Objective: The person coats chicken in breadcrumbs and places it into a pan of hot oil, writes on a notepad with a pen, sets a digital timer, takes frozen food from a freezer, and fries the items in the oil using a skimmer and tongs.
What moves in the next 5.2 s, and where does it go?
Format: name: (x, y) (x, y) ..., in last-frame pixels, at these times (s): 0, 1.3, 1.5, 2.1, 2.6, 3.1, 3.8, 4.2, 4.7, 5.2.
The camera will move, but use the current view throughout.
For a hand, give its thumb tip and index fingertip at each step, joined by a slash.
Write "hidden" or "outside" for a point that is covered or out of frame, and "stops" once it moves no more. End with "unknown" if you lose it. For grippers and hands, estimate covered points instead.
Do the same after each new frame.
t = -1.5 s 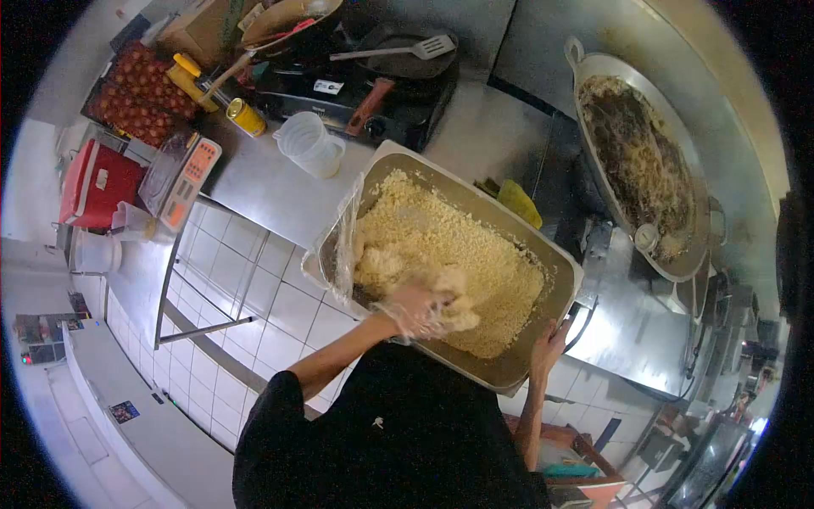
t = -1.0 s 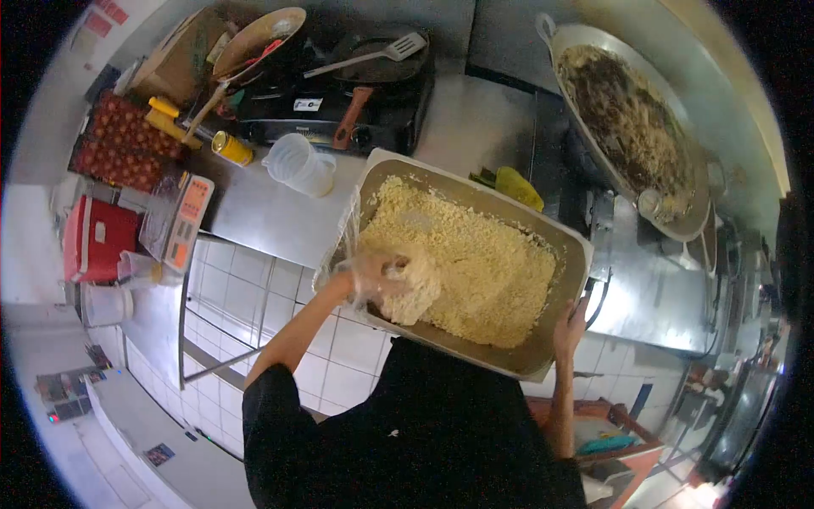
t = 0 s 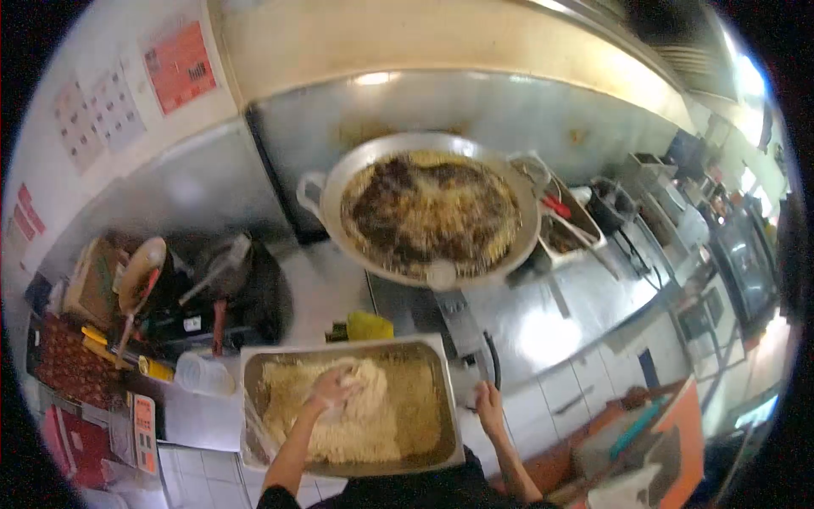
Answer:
left hand: (364, 381)/(351, 363) (417, 258)/(408, 238) (323, 383)/(318, 374) (347, 433)/(337, 421) (650, 335)/(647, 335) (707, 285)/(706, 285) (704, 246)/(704, 244) (702, 246)/(702, 243) (709, 244)/(708, 243) (705, 250)/(705, 250)
right hand: (482, 381)/(476, 388) (443, 413)/(448, 388) (350, 430)/(353, 405) (383, 386)/(390, 381) (583, 366)/(576, 360) (674, 331)/(671, 331) (714, 298)/(712, 301) (709, 256)/(709, 257) stops

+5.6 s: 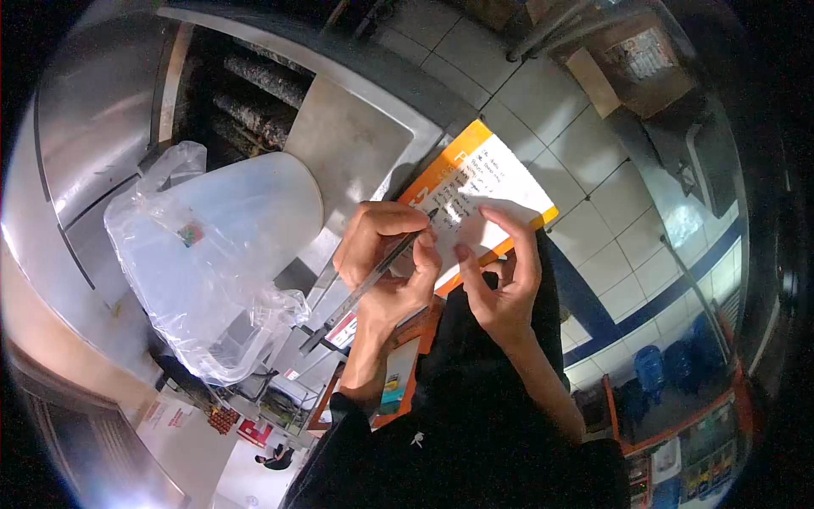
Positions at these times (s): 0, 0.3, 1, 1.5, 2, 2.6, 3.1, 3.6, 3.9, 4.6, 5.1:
clear ballpoint pen: (369, 282) (387, 288) (397, 293) (395, 274) (403, 272) (407, 271) (410, 272) (371, 291) (364, 302) (390, 290) (387, 291)
left hand: (426, 226)/(416, 220) (461, 231)/(442, 225) (466, 234)/(442, 232) (465, 213)/(445, 213) (470, 211)/(449, 209) (471, 209)/(453, 209) (478, 210)/(453, 210) (423, 239)/(410, 242) (415, 248)/(402, 252) (445, 228)/(422, 230) (447, 231)/(423, 232)
right hand: (460, 249)/(482, 206) (471, 245)/(490, 203) (473, 238)/(488, 197) (480, 234)/(490, 193) (483, 230)/(490, 190) (484, 232)/(491, 189) (482, 232)/(491, 190) (491, 226)/(498, 185) (470, 238)/(502, 181) (459, 240)/(500, 184) (458, 240)/(501, 183)

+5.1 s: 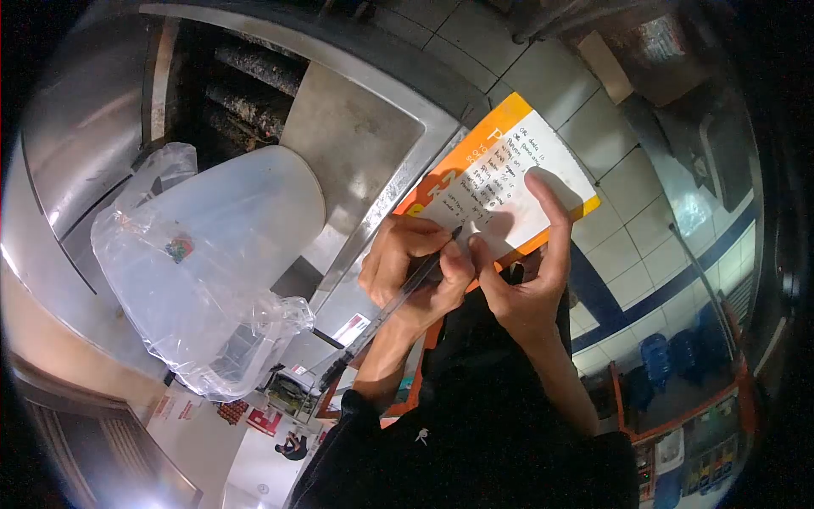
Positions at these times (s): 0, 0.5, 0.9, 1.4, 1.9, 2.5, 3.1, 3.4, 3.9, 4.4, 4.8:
orange and white notepad: (499, 187) (482, 244) (464, 236) hidden hidden hidden hidden hidden hidden hidden hidden
left hand: (464, 235)/(437, 235) (420, 284)/(388, 286) (352, 402)/(330, 384) (328, 419)/(330, 416) (280, 429)/(281, 426) (281, 441)/(281, 439) (286, 415)/(287, 414) (276, 411)/(277, 409) (273, 407)/(272, 405) stops
right hand: (475, 243)/(524, 179) (484, 281)/(530, 202) (461, 269)/(500, 190) (312, 386)/(310, 371) (255, 439)/(255, 437) (230, 420)/(229, 419) (193, 392)/(187, 390) stops

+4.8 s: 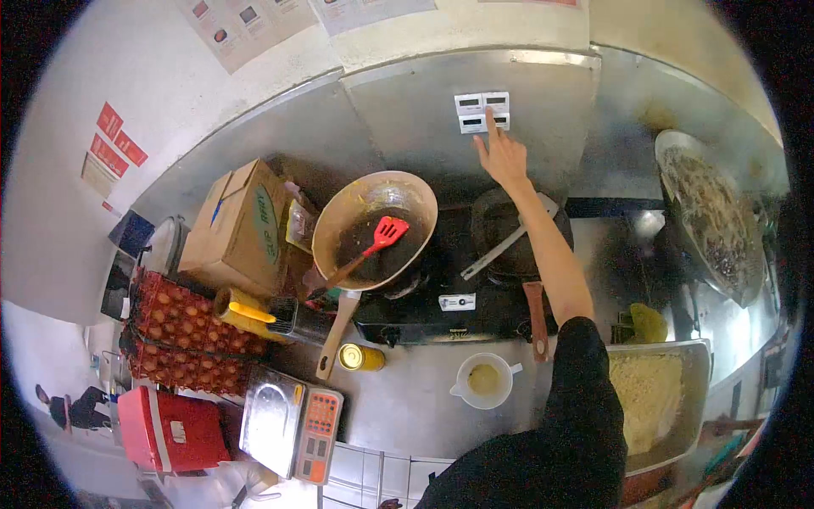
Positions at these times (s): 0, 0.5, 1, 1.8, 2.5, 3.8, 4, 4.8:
left hand: (392, 495)/(396, 494) (392, 508)/(398, 508) outside outside unknown
right hand: (477, 135)/(492, 104) (421, 289)/(421, 270) outside outside outside unknown

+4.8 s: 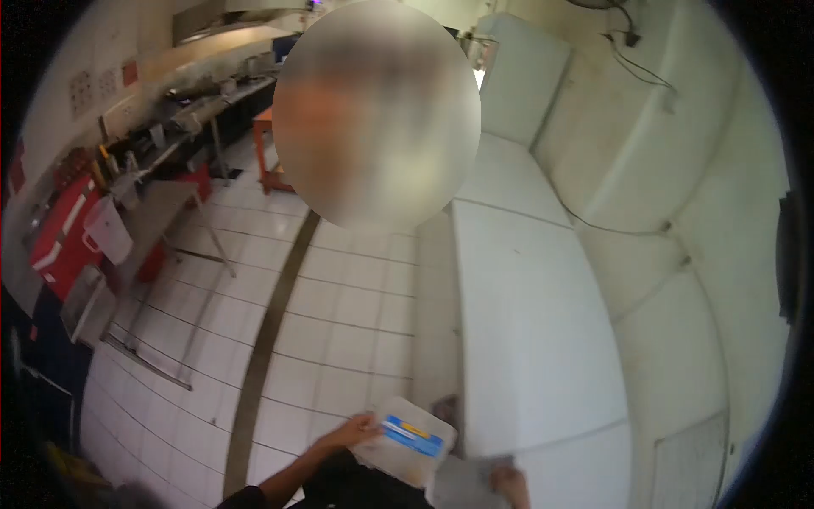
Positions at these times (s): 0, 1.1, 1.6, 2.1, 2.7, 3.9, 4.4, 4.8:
clear plastic food container with blue label: (407, 442) (266, 143) (242, 107) (247, 94) (252, 83) (261, 75) stops
left hand: (383, 427)/(376, 426) (250, 126)/(247, 131) (234, 96)/(236, 98) (244, 83)/(246, 82) unknown
right hand: (494, 466)/(491, 466) (255, 120)/(255, 129) (232, 92)/(232, 98) (246, 81)/(244, 85) (244, 76)/(245, 78) (251, 70)/(252, 72) stops

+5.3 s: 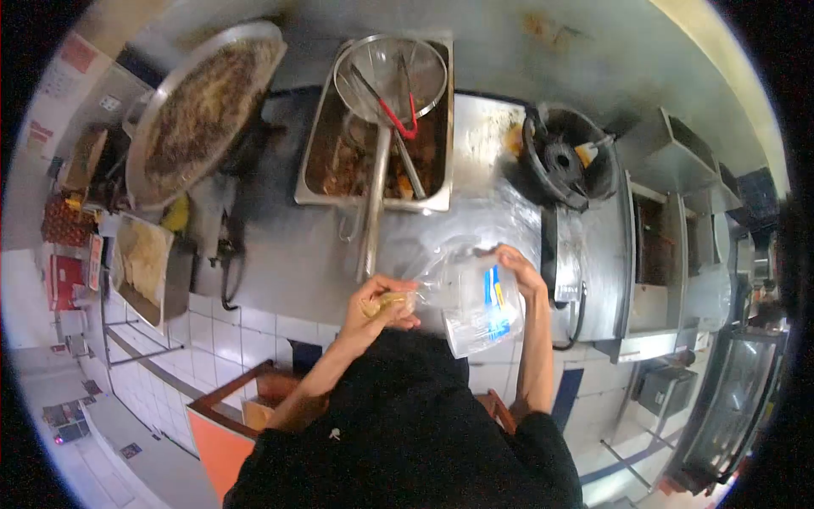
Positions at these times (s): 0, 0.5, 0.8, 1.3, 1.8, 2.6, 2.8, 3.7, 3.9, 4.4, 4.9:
clear plastic food container with blue label: (481, 303) (436, 274) (433, 288) (448, 292) (448, 292) (448, 292) (448, 292) (448, 292) (448, 292) (448, 292) hidden
small frozen food pieces: (382, 304) (425, 301) (380, 205) (390, 72) (390, 72) (385, 72) (394, 55) outside outside (215, 54) (234, 18)
red-handled tongs: (396, 108) (396, 108) (396, 108) (400, 113) (413, 111) (151, 118) (151, 124) (164, 118) (159, 129) (142, 153) (179, 146)
long-handled wire mesh skimmer: (390, 80) (390, 80) (390, 80) (390, 80) (395, 80) (383, 74) (386, 55) outside (246, 0) (190, 64) (201, 32)
left hand: (405, 299)/(406, 287) (433, 292)/(441, 283) (377, 177)/(384, 163) (410, 107)/(401, 97) (422, 137)/(408, 129) (129, 137)/(118, 159) (140, 125)/(131, 138) (154, 130)/(150, 123) (145, 140)/(145, 137) (130, 164)/(125, 161) (161, 155)/(161, 145)
right hand: (498, 260)/(488, 261) (434, 288)/(436, 253) (422, 271)/(439, 248) (428, 286)/(419, 284) (357, 226)/(358, 224) (399, 231)/(397, 239) (398, 242)/(396, 245) (230, 222)/(244, 219) (203, 224)/(216, 224) (191, 242)/(207, 245) (160, 222)/(171, 224)

